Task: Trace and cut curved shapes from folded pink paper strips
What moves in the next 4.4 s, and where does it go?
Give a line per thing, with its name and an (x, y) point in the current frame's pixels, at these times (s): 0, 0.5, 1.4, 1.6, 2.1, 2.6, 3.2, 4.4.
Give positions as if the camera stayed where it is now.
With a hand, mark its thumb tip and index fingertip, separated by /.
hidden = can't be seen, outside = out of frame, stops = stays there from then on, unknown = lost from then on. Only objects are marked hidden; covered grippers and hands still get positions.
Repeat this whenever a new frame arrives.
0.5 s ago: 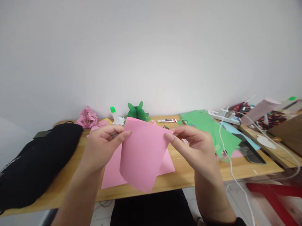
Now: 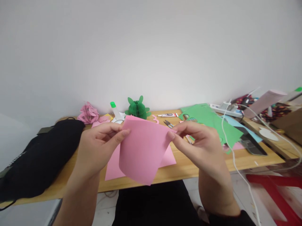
small pink paper sheet: (143, 148) (146, 157) (150, 168) (150, 169) (149, 168) (149, 168) (148, 169) (153, 169)
left hand: (127, 131)/(126, 133) (130, 139)/(130, 139) (166, 171)/(165, 160) (166, 170)/(165, 159) (165, 171)/(165, 160) (166, 170)/(165, 159) (164, 171)/(166, 158) (148, 157)/(149, 154)
right hand: (170, 133)/(170, 140) (176, 153)/(176, 159) (171, 179)/(170, 188) (170, 179)/(170, 188) (171, 168)/(166, 161) (169, 164)/(165, 155) (173, 165)/(168, 156) (157, 160)/(154, 153)

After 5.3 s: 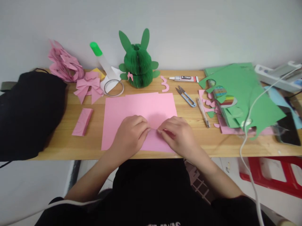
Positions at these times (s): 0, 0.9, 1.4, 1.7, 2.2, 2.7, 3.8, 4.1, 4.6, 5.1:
small pink paper sheet: (154, 140) (156, 136) (153, 126) (157, 121) (162, 128) (155, 128) (160, 125) (160, 125) (162, 127) (161, 128)
left hand: (149, 128)/(151, 131) (141, 131)/(141, 139) (141, 121)/(138, 130) (144, 125)/(142, 111) (167, 148)/(166, 124) (149, 129)/(153, 125) (145, 112)/(150, 109) stops
right hand: (159, 130)/(159, 133) (177, 123)/(175, 128) (182, 119)/(173, 131) (174, 122)/(173, 132) (162, 125)/(169, 134) (168, 114)/(172, 130) (173, 104)/(178, 110) (176, 101)/(178, 109) (174, 107)/(177, 114) (175, 110)/(177, 118)

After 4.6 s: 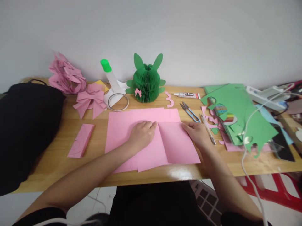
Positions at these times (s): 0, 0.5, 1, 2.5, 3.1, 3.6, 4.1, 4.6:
small pink paper sheet: (169, 144) (168, 146) (171, 145) (187, 145) (193, 142) (181, 134) (213, 98) (216, 130)
left hand: (149, 128)/(155, 124) (150, 128)/(154, 124) (155, 131)/(155, 124) (162, 149)/(155, 122) (151, 157)/(150, 126) (182, 129)/(183, 123) (220, 82)/(197, 78) (208, 98)/(202, 90)
right hand: (181, 124)/(183, 131) (182, 128)/(184, 136) (180, 131)/(185, 128) (192, 151)/(201, 139) (204, 149)/(199, 148) (188, 130)/(184, 116) unknown

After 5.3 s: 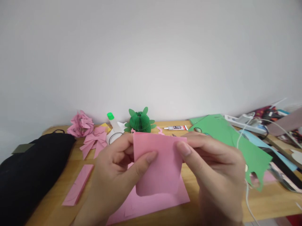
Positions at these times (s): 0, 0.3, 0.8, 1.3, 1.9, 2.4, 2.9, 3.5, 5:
small pink paper sheet: (159, 164) (158, 163) (158, 164) (158, 165) (163, 169) (164, 175) (165, 176) (164, 172) (145, 159)
left hand: (155, 150)/(154, 145) (153, 151)/(153, 144) (155, 150)/(154, 144) (155, 151)/(154, 146) (152, 145)/(152, 144) (145, 140)/(149, 147) (144, 140)/(145, 151) (137, 136)/(145, 148) (146, 146)/(138, 145)
right hand: (175, 147)/(173, 150) (177, 145)/(176, 147) (178, 144)/(177, 150) (178, 144)/(177, 151) (176, 140)/(174, 149) (176, 140)/(175, 150) (176, 139)/(175, 149) (177, 137)/(177, 146) (170, 153)/(172, 165)

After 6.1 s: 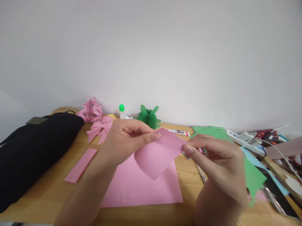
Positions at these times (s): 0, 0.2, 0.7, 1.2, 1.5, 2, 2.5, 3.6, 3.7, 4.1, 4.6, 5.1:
small pink paper sheet: (159, 153) (158, 151) (157, 153) (157, 153) (160, 148) (165, 144) (166, 142) (168, 139) (168, 139) (170, 146) (176, 160) (177, 157)
left hand: (160, 133)/(158, 139) (157, 131)/(158, 137) (159, 131)/(159, 137) (159, 130)/(162, 131) (159, 126)/(163, 127) (159, 131)/(159, 136) (157, 126)/(157, 132) (154, 124)/(157, 129) (153, 125)/(157, 130) (156, 135)/(163, 137) (168, 146)/(174, 153) (171, 147)/(175, 152)
right hand: (184, 147)/(185, 155) (184, 148)/(186, 155) (183, 147)/(184, 156) (181, 148)/(184, 156) (184, 146)/(185, 153) (189, 139)/(192, 149) (190, 140)/(193, 150) (192, 142)/(193, 151) (192, 142)/(193, 151) (196, 148)/(195, 148) (183, 148)/(183, 150) (183, 147)/(184, 153)

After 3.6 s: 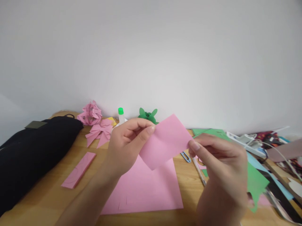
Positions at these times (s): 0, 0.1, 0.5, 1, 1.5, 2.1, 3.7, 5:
small pink paper sheet: (165, 141) (165, 142) (167, 149) (174, 163) (175, 159) (167, 154) (172, 154) (174, 210)
left hand: (151, 127)/(154, 131) (150, 128)/(154, 132) (153, 137)/(160, 140) (166, 148)/(172, 155) (168, 149)/(172, 155) (157, 144)/(163, 148) (150, 136)/(154, 136) (158, 194)/(154, 197)
right hand: (190, 144)/(191, 153) (189, 145)/(190, 153) (193, 151)/(192, 150) (180, 151)/(180, 152) (181, 149)/(182, 155) (202, 144)/(205, 147) (196, 148)/(196, 153) (185, 169)/(181, 171)

